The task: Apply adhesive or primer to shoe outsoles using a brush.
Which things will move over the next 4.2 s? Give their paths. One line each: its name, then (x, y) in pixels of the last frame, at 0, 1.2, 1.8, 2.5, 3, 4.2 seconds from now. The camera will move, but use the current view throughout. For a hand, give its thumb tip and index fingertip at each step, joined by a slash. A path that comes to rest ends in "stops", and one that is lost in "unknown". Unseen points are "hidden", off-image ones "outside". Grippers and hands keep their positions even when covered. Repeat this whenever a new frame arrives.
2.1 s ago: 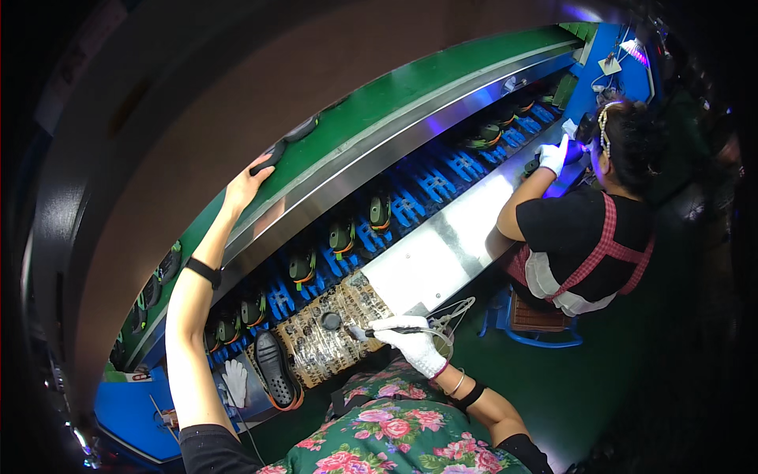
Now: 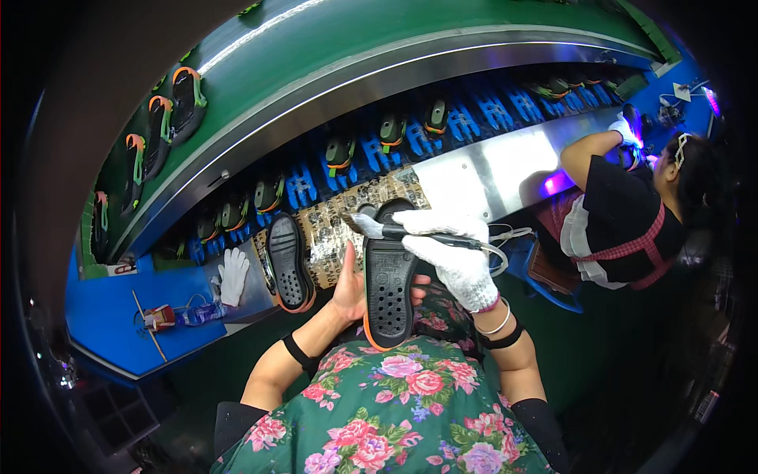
glue brush with feed tube: (409, 233) (370, 205) (382, 191) (385, 221) (390, 241) (400, 247)
black outsole with orange and green trim: (388, 275) (388, 208) (373, 204) (368, 199) (361, 190) (367, 172)
left hand: (338, 237)/(412, 252) (335, 200)/(401, 188) (333, 198)/(386, 182) (315, 186)/(398, 200) (301, 180)/(391, 183) (300, 158)/(397, 161)
right hand: (407, 246)/(403, 226) (393, 241)/(381, 221) (403, 246)/(387, 220) (403, 263)/(390, 247) (407, 274)/(398, 258) (419, 275)/(412, 260)

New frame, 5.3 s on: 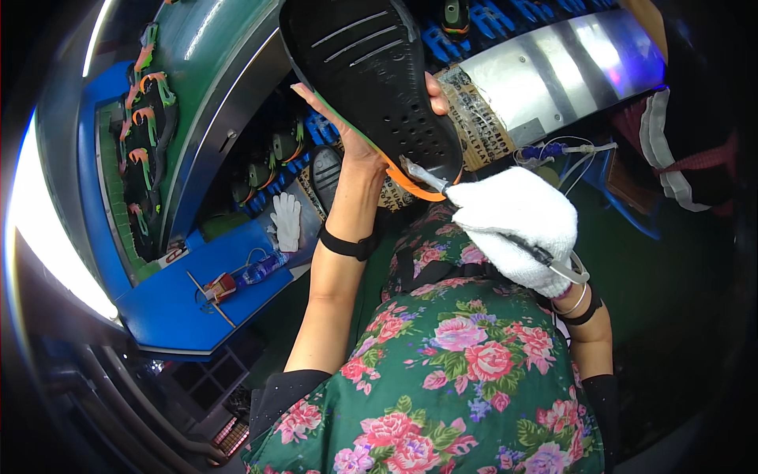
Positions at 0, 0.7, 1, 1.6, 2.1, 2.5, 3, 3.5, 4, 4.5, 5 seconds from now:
glue brush with feed tube: (450, 190) (461, 191) (460, 191) (457, 215) (444, 196) (447, 216) (475, 165) (479, 143) (453, 135) (450, 119) (447, 158)
black outsole with orange and green trim: (373, 89) (380, 85) (381, 76) (444, 92) (480, 118) (451, 123) (450, 137) (443, 131) (448, 133) (421, 101) (397, 82)
left hand: (275, 105)/(411, 73) (302, 93)/(426, 98) (323, 85)/(434, 93) (319, 51)/(474, 53) (428, 56)/(487, 96) (403, 65)/(469, 98) (424, 144)/(455, 141) (388, 129)/(476, 109) (407, 139)/(468, 127) (382, 103)/(462, 82) (353, 94)/(452, 60)
right hand: (472, 226)/(463, 214) (482, 221)/(479, 215) (478, 230)/(467, 216) (484, 251)/(473, 236) (473, 237)/(452, 226) (479, 230)/(469, 219) (487, 187)/(476, 173) (500, 191)/(496, 177) (488, 204)/(469, 168) (476, 183)/(456, 154) (481, 197)/(471, 180)

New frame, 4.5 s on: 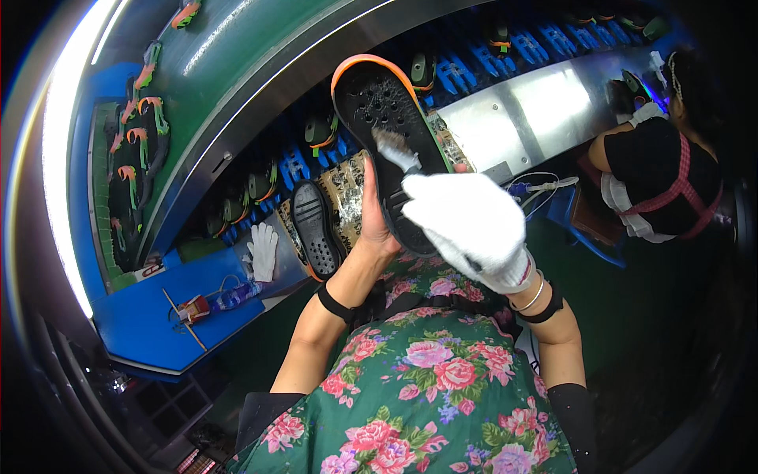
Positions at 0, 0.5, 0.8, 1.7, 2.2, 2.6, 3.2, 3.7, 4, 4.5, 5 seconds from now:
glue brush with feed tube: (412, 169) (408, 204) (419, 212) (417, 225) (418, 262) (458, 193) (468, 206) (446, 192) (453, 192) (494, 192) (507, 171)
black outsole with orange and green trim: (391, 152) (372, 134) (368, 131) (413, 141) (456, 150) (437, 151) (382, 138) (214, 85) (210, 83) (203, 79) (196, 76)
left hand: (357, 153)/(429, 135) (332, 143)/(421, 115) (332, 134)/(418, 108) (363, 127)/(439, 120) (394, 140)/(438, 144) (392, 138)/(440, 139) (332, 143)/(401, 128) (191, 106)/(235, 66) (280, 13)/(288, 5) outside (240, 66)/(232, 55)
right hand: (434, 227)/(415, 201) (437, 239)/(427, 223) (439, 238)/(430, 222) (446, 261)/(423, 256) (448, 284)/(432, 280) (476, 209)/(472, 202) (490, 222)/(495, 220) (446, 197)/(442, 181) (455, 197)/(452, 183) (495, 197)/(495, 184) (512, 177)/(509, 162)

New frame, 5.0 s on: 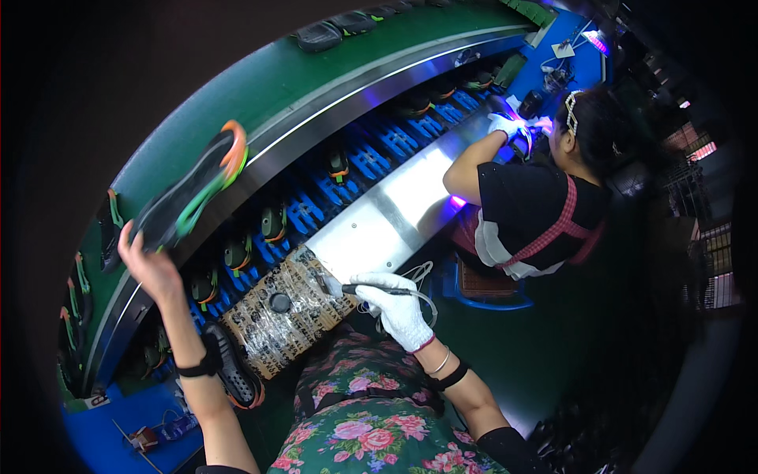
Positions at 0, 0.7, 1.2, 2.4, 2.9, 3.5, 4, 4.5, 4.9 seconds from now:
glue brush with feed tube: (358, 289) (293, 336) (265, 303) (266, 312) (264, 340) (269, 340) (285, 355) (292, 357) (294, 355)
black outsole with orange and green trim: (189, 192) (315, 354) (284, 324) (277, 314) (258, 309) (242, 300) (235, 301) (230, 298) (228, 292)
left hand: (136, 234)/(130, 222) (255, 332)/(317, 325) (234, 320)/(281, 297) (229, 313)/(272, 282) (214, 308)/(277, 292) (197, 301)/(265, 288) (183, 311)/(255, 292) (177, 314)/(255, 297) (171, 312)/(250, 269)
right hand: (363, 293)/(358, 281) (302, 343)/(292, 324) (291, 324)/(273, 312) (294, 339)/(283, 329) (289, 365)/(271, 359) (297, 369)/(276, 363) (304, 365)/(298, 360) (312, 370)/(306, 365) (311, 366)/(306, 362)

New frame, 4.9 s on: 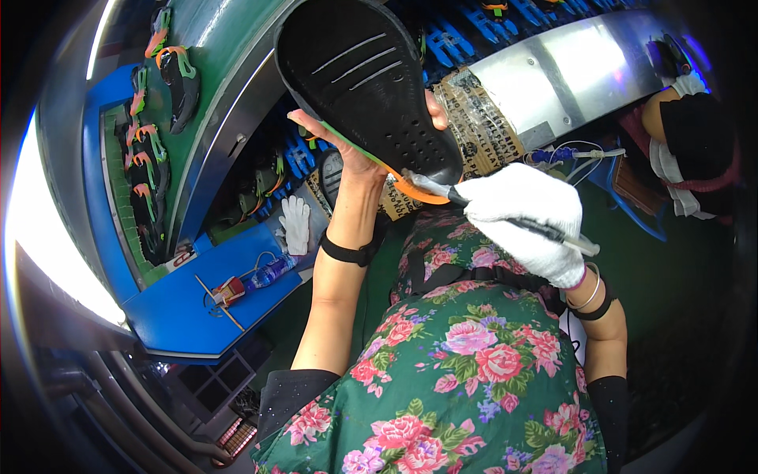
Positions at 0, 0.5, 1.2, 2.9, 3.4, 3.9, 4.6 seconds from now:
glue brush with feed tube: (459, 198) (472, 192) (450, 243) (524, 165) (497, 110) (478, 96) (477, 97)
black outsole with orange and green trim: (367, 97) (386, 95) (458, 121) (459, 111) (467, 120) (464, 120) (428, 78)
left hand: (272, 134)/(406, 65) (290, 108)/(411, 55) (374, 85)/(466, 89) (405, 130)/(466, 111) (426, 112)/(491, 97) (428, 119)/(482, 107) (397, 76)/(472, 56)
right hand: (480, 218)/(478, 211) (485, 214)/(486, 206) (482, 270)/(463, 256) (509, 186)/(504, 159) (523, 171)/(515, 147) (507, 167)/(492, 126) (498, 156)/(485, 121)

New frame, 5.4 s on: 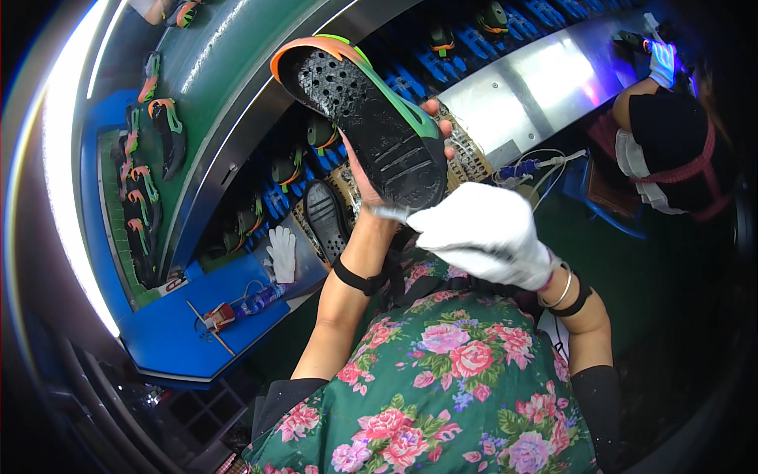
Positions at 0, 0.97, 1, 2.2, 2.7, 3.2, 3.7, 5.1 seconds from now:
glue brush with feed tube: (412, 218) (424, 219) (425, 222) (415, 201) (473, 199) (490, 174) (479, 167) (480, 171)
black outsole with orange and green trim: (367, 122) (429, 132) (432, 129) (392, 144) (347, 142) (296, 150) (216, 129) hidden
left hand: (338, 121)/(421, 98) (376, 113)/(446, 119) (377, 111)/(445, 119) (354, 138)/(408, 123) (314, 140)/(370, 117) (271, 154)/(311, 104) (167, 157)/(224, 76) (189, 48)/(189, 50)
right hand: (441, 241)/(430, 235) (452, 261)/(431, 247) (451, 266)/(429, 253) (439, 220)/(424, 214) (502, 203)/(510, 188) (511, 180)/(516, 171) (499, 172)/(496, 156) (495, 176)/(496, 162)

